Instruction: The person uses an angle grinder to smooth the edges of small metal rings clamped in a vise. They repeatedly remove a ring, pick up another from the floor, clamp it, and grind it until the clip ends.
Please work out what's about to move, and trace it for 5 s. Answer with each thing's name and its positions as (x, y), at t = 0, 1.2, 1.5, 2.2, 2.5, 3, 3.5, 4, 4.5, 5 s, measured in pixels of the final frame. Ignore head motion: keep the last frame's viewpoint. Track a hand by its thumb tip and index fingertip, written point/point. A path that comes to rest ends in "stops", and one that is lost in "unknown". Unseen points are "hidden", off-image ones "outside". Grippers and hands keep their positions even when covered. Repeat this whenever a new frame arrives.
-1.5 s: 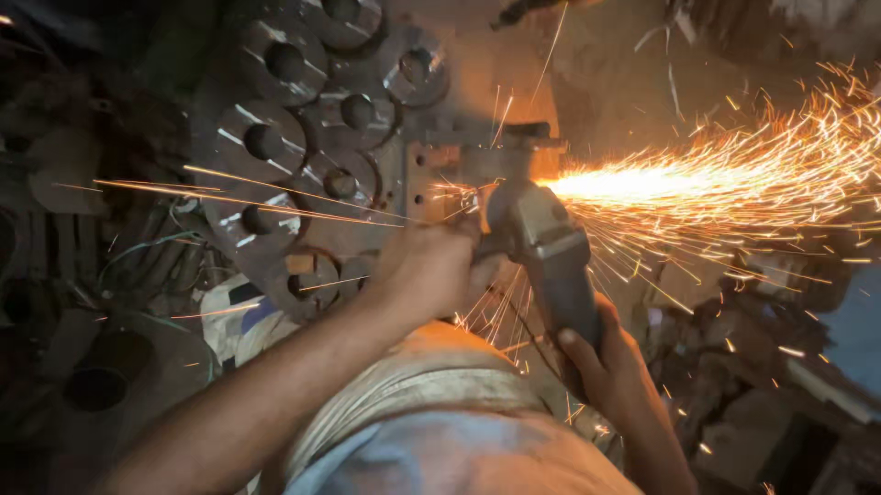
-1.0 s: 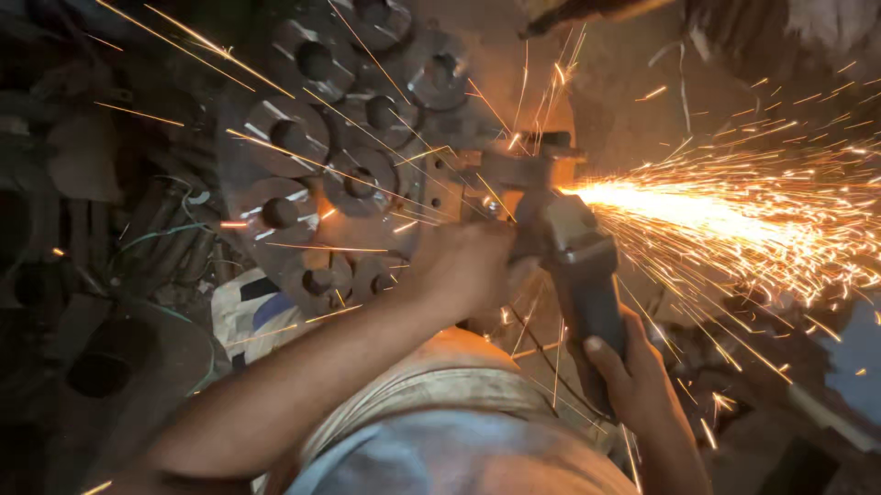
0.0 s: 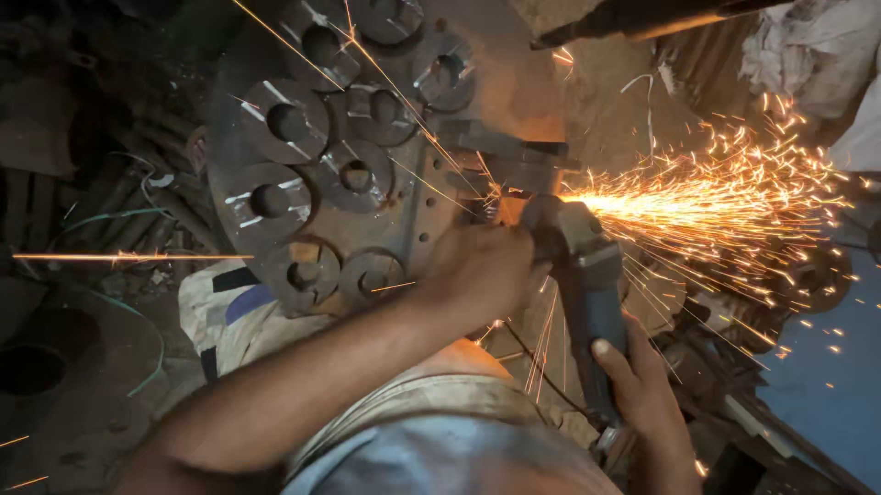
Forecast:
angle grinder: (589, 289) (599, 288) (559, 281) (565, 273) (549, 275) (558, 274) (566, 280) (566, 283) (564, 281) (551, 279)
left hand: (545, 272)/(514, 267) (525, 271)/(526, 263) (509, 288)/(473, 271) (497, 286)/(479, 264) (489, 284)/(455, 268) (492, 277)/(467, 253) (503, 271)/(468, 256) (499, 287)/(473, 258) (499, 282)/(466, 260) (486, 284)/(459, 260)
right hand: (599, 344)/(605, 315) (611, 339)/(611, 310) (572, 337)/(576, 303) (586, 330)/(589, 296) (571, 332)/(573, 298) (575, 330)/(581, 294) (575, 333)/(587, 289) (571, 337)/(584, 294) (569, 340)/(585, 297) (562, 339)/(575, 296)

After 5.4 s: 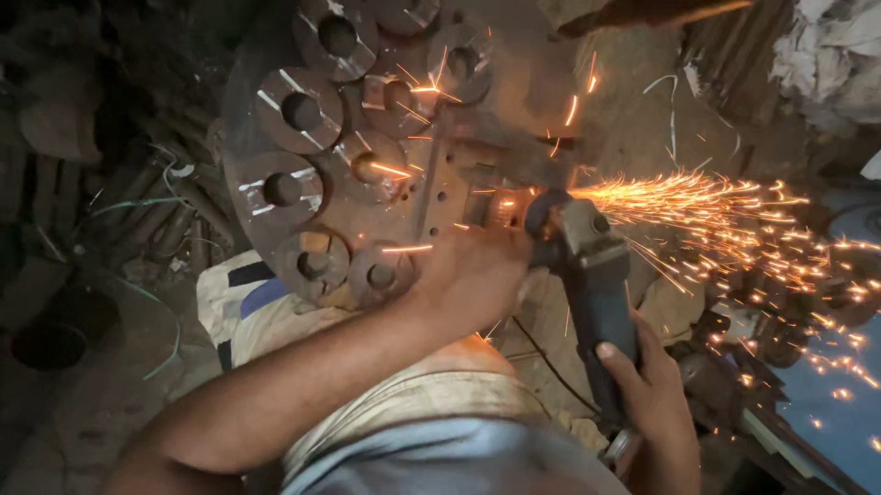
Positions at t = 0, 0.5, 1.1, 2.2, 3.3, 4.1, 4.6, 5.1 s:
angle grinder: (597, 289) (595, 292) (605, 298) (593, 299) (588, 296) (612, 304) (605, 296) (599, 296)
left hand: (531, 278)/(508, 257) (529, 279)/(513, 262) (549, 277)/(528, 263) (526, 285)/(511, 262) (534, 277)/(511, 258) (568, 273)/(543, 248) (555, 266)/(528, 242) (553, 271)/(524, 248)
right hand: (603, 347)/(621, 308) (601, 353)/(603, 322) (607, 357)/(608, 328) (594, 362)/(601, 325) (583, 356)/(590, 324) (609, 346)/(618, 328) (601, 341)/(615, 306) (594, 348)/(607, 313)

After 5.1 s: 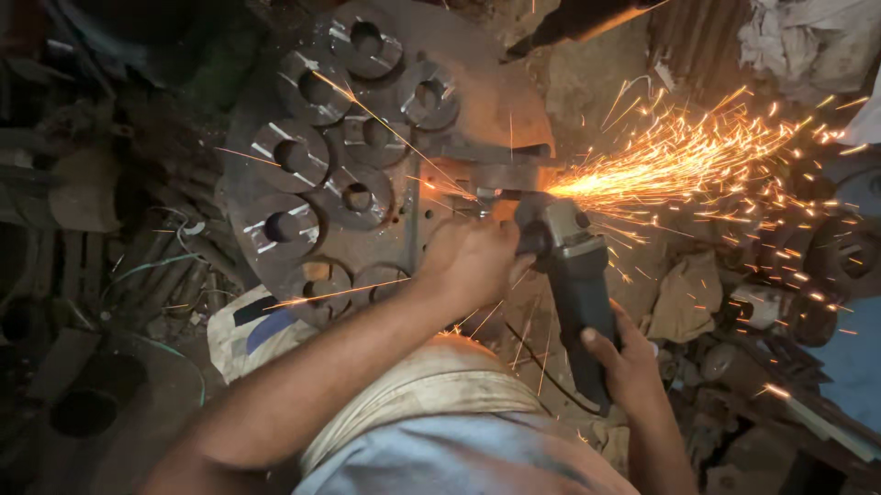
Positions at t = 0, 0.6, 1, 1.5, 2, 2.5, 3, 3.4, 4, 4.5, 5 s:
angle grinder: (578, 282) (589, 294) (564, 284) (554, 289) (552, 289) (558, 294) (567, 285) (576, 286) (559, 291) (571, 291) (582, 289)
left hand: (527, 262)/(500, 246) (544, 275)/(517, 248) (515, 263)/(491, 235) (506, 268)/(482, 246) (506, 268)/(483, 245) (508, 271)/(485, 246) (515, 261)/(493, 229) (529, 261)/(500, 241) (514, 265)/(486, 243) (523, 263)/(498, 238) (536, 262)/(509, 242)
right hand: (584, 333)/(594, 299) (593, 334)/(603, 310) (572, 337)/(593, 303) (562, 343)/(573, 304) (560, 345)/(572, 308) (565, 349)/(572, 310) (574, 335)/(583, 296) (579, 336)/(584, 300) (571, 339)/(582, 301) (580, 335)/(585, 299) (590, 335)/(593, 304)

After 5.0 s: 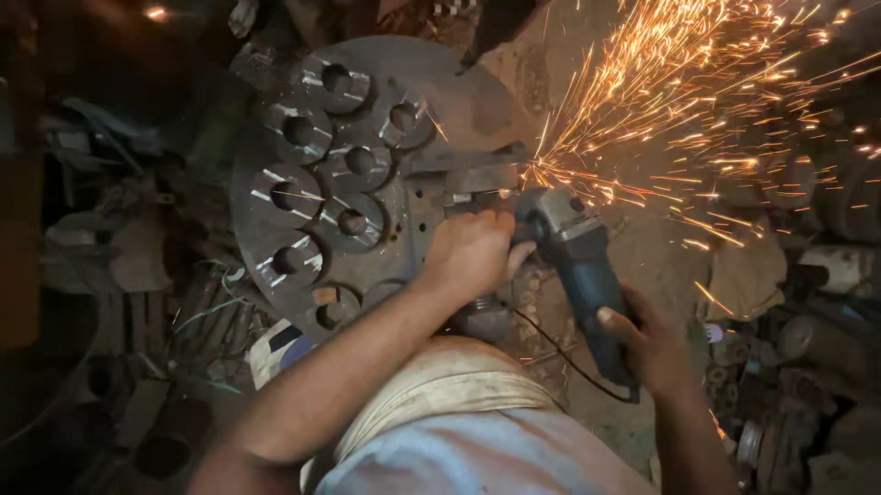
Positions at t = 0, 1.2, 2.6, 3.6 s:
angle grinder: (584, 272) (561, 274) (593, 298) (616, 383)
left hand: (528, 253)/(499, 238) (504, 255)/(477, 244) (522, 266)/(487, 255) (533, 396)/(510, 377)
right hand: (602, 318)/(605, 286) (587, 315)/(586, 282) (611, 346)/(613, 288) (661, 417)/(559, 358)

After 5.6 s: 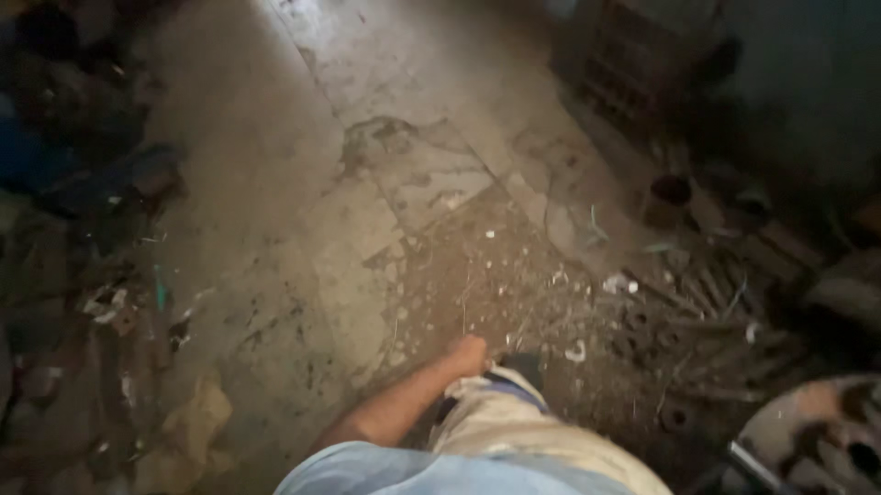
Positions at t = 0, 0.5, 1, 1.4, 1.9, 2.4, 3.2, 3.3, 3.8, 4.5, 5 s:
vise screw with sliding handle: (752, 467) (752, 467) (752, 467) outside outside (790, 490) stops
left hand: (497, 369)/(484, 358) (606, 397)/(599, 374) (791, 450)/(792, 402) outside outside outside (759, 316)/(759, 327) (781, 295)/(784, 306) outside outside outside

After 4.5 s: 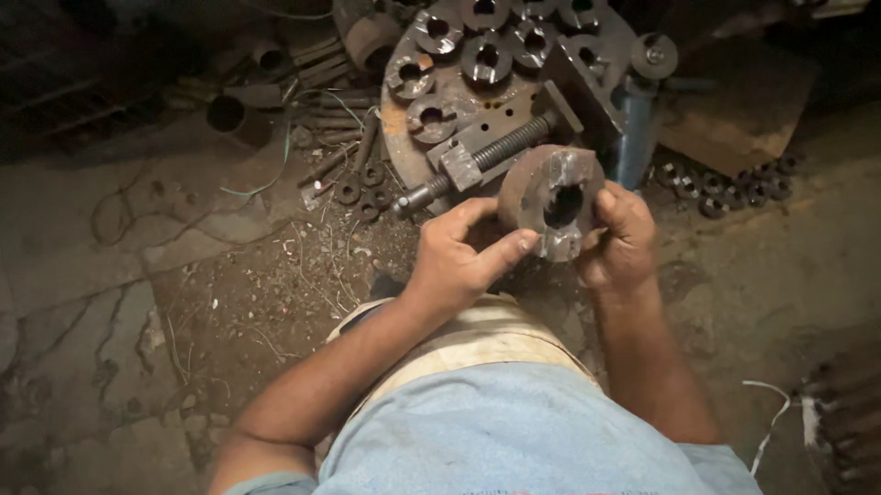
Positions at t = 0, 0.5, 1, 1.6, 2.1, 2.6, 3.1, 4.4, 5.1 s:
slotted metal ring: (553, 203) (507, 171) (464, 169) (468, 169) (466, 168) (462, 178) stops
stepped metal shaft: (541, 211) (541, 211) (541, 211) (546, 210) (508, 140) (467, 150) (472, 146) (468, 155) (475, 151)
left hand: (528, 239)/(516, 210) (473, 190)/(477, 201) (444, 179)/(453, 195) (446, 205)/(437, 198) (468, 212)/(426, 143) (471, 214)/(442, 148) (471, 213)/(442, 149) (470, 216)/(439, 153) (475, 213)/(442, 145)
right hand: (608, 191)/(576, 181) (542, 167)/(530, 176) (491, 158)/(496, 157) (520, 212)/(551, 184) (489, 160)/(512, 119) (473, 179)/(460, 125) (485, 175)/(464, 125) (480, 183)/(463, 133) (471, 182)/(480, 131)

